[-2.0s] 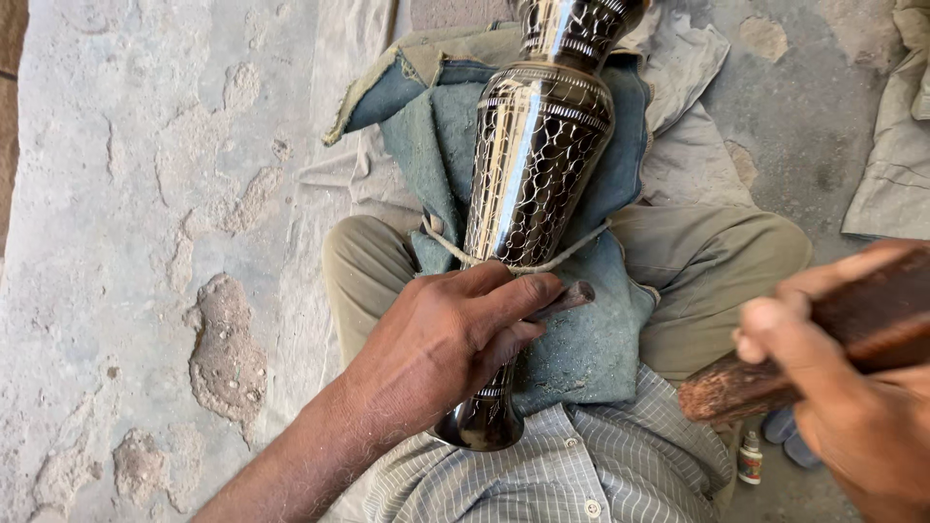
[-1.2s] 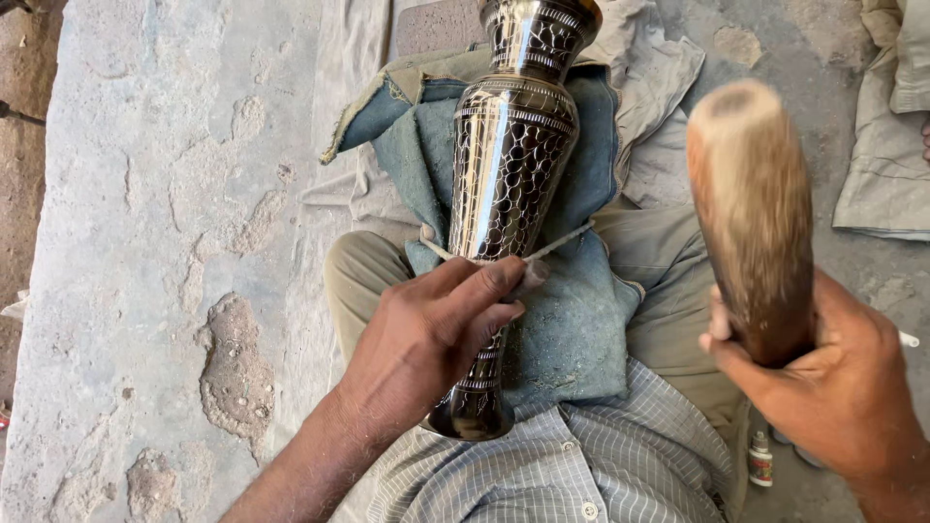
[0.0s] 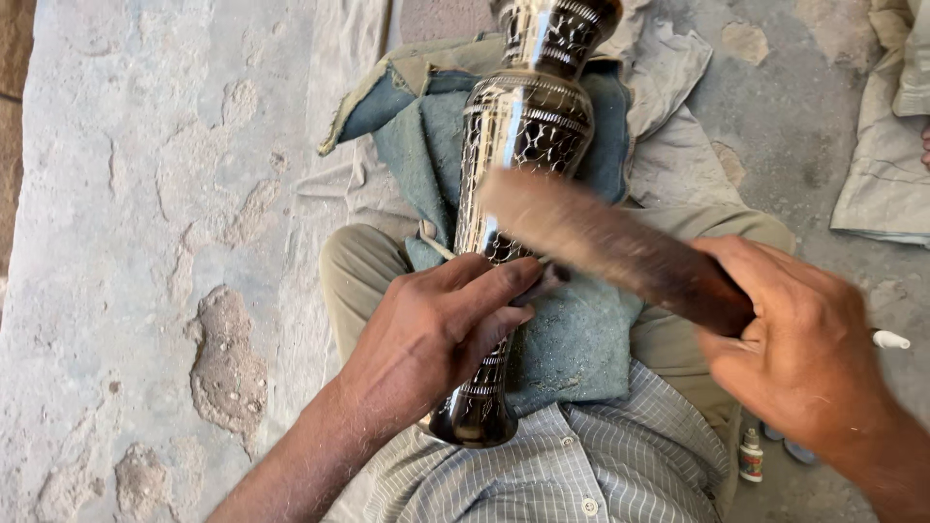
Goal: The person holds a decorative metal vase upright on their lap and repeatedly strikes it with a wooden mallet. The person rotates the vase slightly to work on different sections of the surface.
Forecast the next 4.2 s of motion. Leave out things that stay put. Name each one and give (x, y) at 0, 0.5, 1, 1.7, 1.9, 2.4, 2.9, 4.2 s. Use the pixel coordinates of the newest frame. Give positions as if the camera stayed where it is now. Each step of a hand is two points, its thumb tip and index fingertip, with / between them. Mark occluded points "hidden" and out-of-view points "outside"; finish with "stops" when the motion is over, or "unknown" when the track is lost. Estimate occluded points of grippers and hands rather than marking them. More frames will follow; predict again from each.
engraved black metal vase: (511, 163) (514, 164) (512, 201) stops
wooden mallet stick: (628, 253) (612, 256) (698, 246) (880, 284) (689, 264) (684, 280) (723, 271) (691, 290)
left hand: (528, 321)/(544, 272) (527, 321)/(538, 265) (528, 317)/(540, 268) (524, 316)/(529, 256) (523, 317)/(529, 262) (523, 324)/(532, 273) (518, 328)/(533, 283) (520, 321)/(532, 272)
right hand: (720, 332)/(697, 270) (680, 317)/(674, 253) (729, 348)/(736, 284) (796, 299)/(853, 237) (780, 336)/(757, 269) (778, 342)/(765, 290) (785, 352)/(790, 296) (773, 348)/(765, 296)

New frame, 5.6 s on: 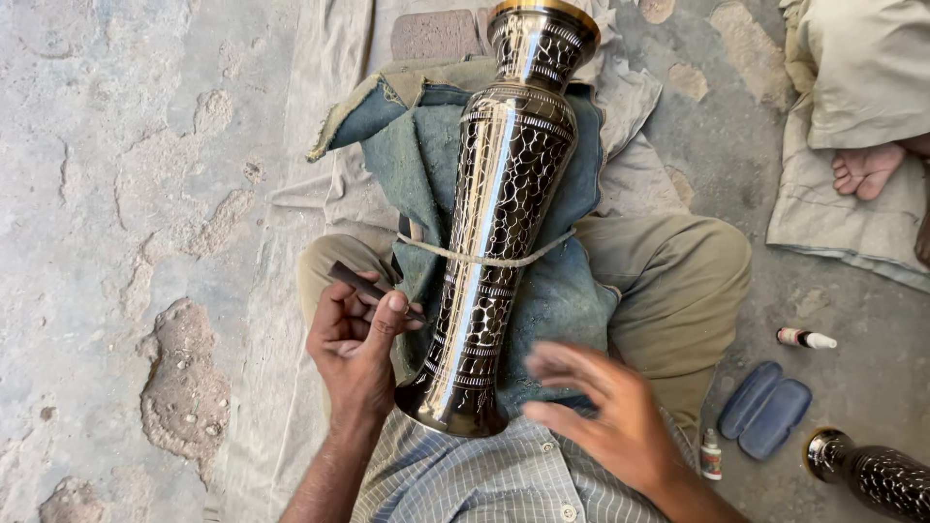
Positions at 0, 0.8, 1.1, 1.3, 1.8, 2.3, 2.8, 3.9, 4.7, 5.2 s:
wooden mallet stick: hidden (629, 387) (790, 318) (737, 264) (727, 307) (685, 335) (762, 310) (773, 295) (800, 246) (819, 271)
small metal chisel: (369, 291) (514, 288) (549, 278) (548, 274) (337, 239) (323, 283) (544, 284) (492, 296) (500, 302) (505, 301)
left hand: (394, 294)/(380, 275) (517, 325)/(511, 288) (540, 311)/(548, 269) (539, 311)/(546, 269) (375, 270)/(344, 241) (361, 310)/(343, 288) (544, 317)/(545, 276) (495, 336)/(504, 292) (489, 335)/(510, 284) (493, 332)/(511, 282)
right hand: (533, 414)/(539, 346) (619, 421)/(626, 336) (700, 400)/(734, 298) (691, 373)/(728, 326) (695, 385)/(712, 362) (659, 389)/(672, 365) (669, 404)/(696, 365) (671, 413)/(687, 356) (693, 344)/(714, 301) (708, 352)/(724, 348)

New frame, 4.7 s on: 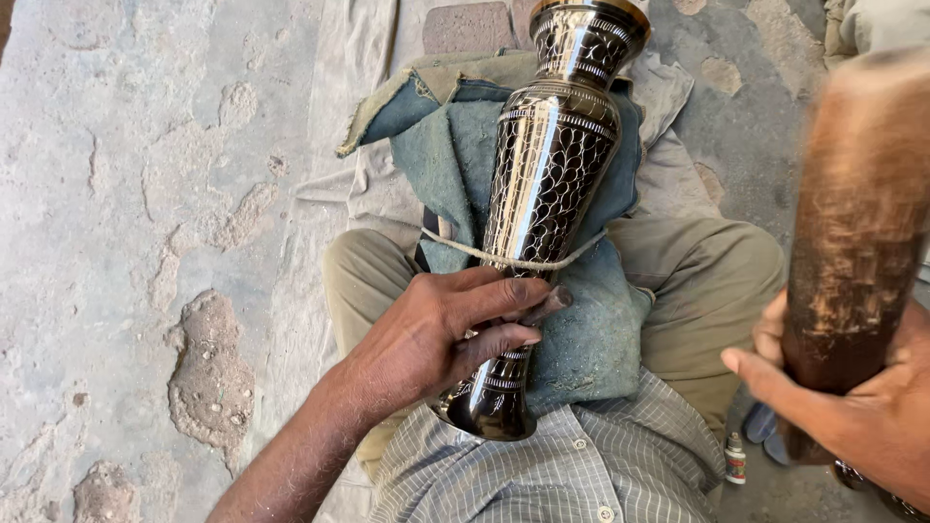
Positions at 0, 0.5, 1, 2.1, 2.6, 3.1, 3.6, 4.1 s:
wooden mallet stick: (854, 254) (868, 278) (810, 244) (678, 280) (842, 285) (783, 164) (854, 239) (878, 289)
small metal chisel: (542, 307) (547, 306) (504, 280) (514, 308) (546, 252) (562, 257) (572, 263) (574, 268)
left hand: (531, 340)/(552, 288) (535, 338)/(554, 287) (508, 328)/(511, 274) (513, 342)/(517, 296) (545, 297)/(540, 249) (551, 299)/(553, 245) (562, 296)/(580, 245) (554, 297)/(579, 250)
right hand: (734, 351)/(758, 308) (744, 358)/(761, 354) (745, 348)/(767, 284) (743, 323)/(737, 236) (746, 323)/(743, 289) (722, 276)/(737, 220) (758, 336)/(757, 283) (775, 323)/(788, 314)

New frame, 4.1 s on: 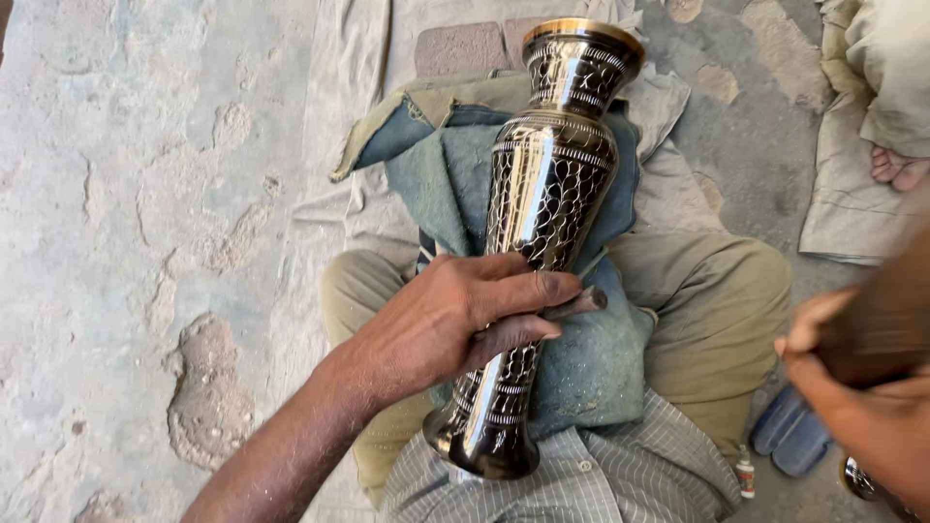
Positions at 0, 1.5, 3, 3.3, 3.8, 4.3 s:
engraved black metal vase: (536, 237) (537, 245) (531, 236) (527, 239) (518, 244) (518, 239)
wooden mallet stick: (886, 312) (762, 291) (794, 378) (820, 224) (702, 257) (875, 228)
small metal chisel: (574, 305) (592, 303) (534, 272) (529, 269) (535, 290) (537, 297)
left hand: (555, 337)/(579, 285) (570, 334)/(590, 293) (532, 319)/(544, 266) (528, 321)/(540, 263) (525, 330)/(543, 269) (523, 334)/(551, 283)
right hand: (781, 345)/(795, 337) (774, 363)/(788, 324) (655, 358)/(691, 334) (771, 338)/(786, 299) (786, 318)/(776, 262) (768, 298)/(788, 274)

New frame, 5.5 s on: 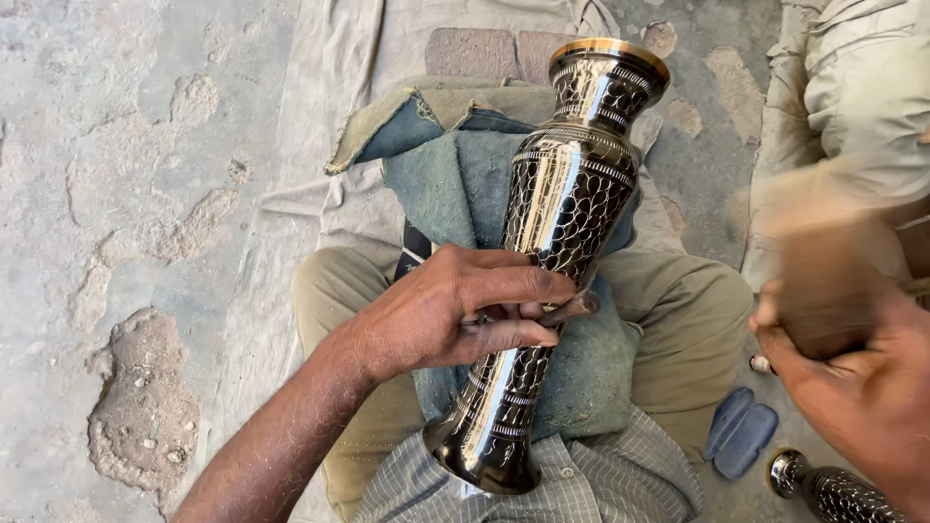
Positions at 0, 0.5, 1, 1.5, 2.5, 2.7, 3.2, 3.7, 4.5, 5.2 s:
engraved black metal vase: (552, 250) (551, 247) (549, 245) (553, 258) (588, 259) (591, 257) (590, 257) (590, 256) (582, 256) (589, 261)
wooden mallet stick: (824, 269) (710, 308) (728, 278) (880, 271) (697, 335) (752, 305) (703, 310) (787, 292) (835, 368) (692, 374)
small metal chisel: (570, 308) (553, 312) (561, 306) (543, 308) (603, 328) (605, 319) (607, 330) (614, 330) (605, 323) (554, 306)
left hand: (549, 347)/(576, 295) (549, 344)/(573, 295) (544, 340)/(570, 297) (547, 347)/(565, 289) (597, 364)/(608, 304) (599, 362)/(606, 306) (601, 363)/(611, 311) (610, 364)/(617, 312) (595, 361)/(609, 305) (573, 362)/(558, 300)
right hand: (762, 315)/(779, 292) (793, 354)/(782, 301) (779, 335)/(788, 286) (757, 341)/(777, 320) (718, 405)/(737, 355) (733, 379)/(760, 345) (723, 388)/(748, 351) (725, 387)/(757, 352) (748, 366)/(772, 378) (662, 405)/(669, 369)

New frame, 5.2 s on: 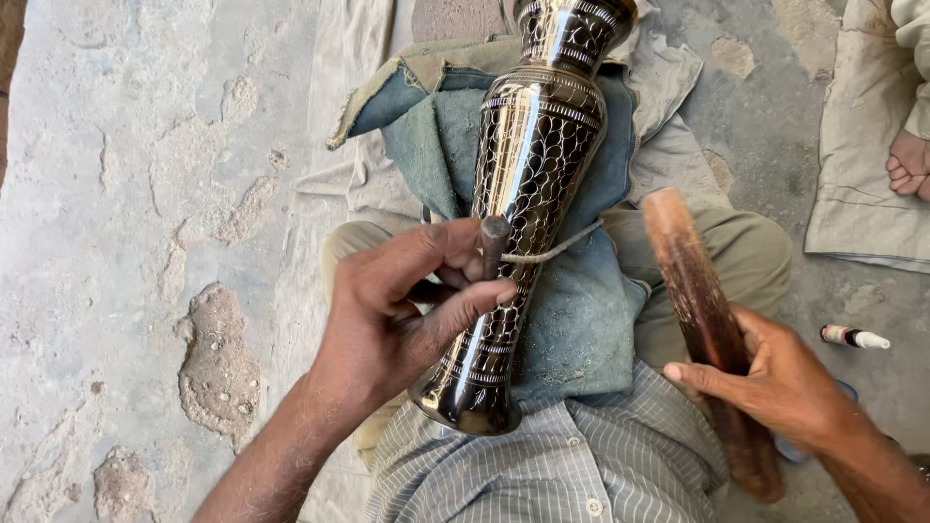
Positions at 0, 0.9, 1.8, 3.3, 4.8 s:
wooden mallet stick: (709, 334) (859, 299) (853, 190) (677, 256) (821, 235)
small metal chisel: (491, 247) (537, 279) (534, 277) (525, 272) (528, 300)
left hand: (509, 300)/(498, 242) (524, 317)/(547, 268) (524, 309)/(541, 261) (519, 307)/(538, 257) (523, 333)/(532, 295)
right hand: (671, 366)/(686, 331) (762, 306)/(816, 274) (741, 317)/(751, 248) (745, 311)/(750, 259) (757, 320)/(786, 277)

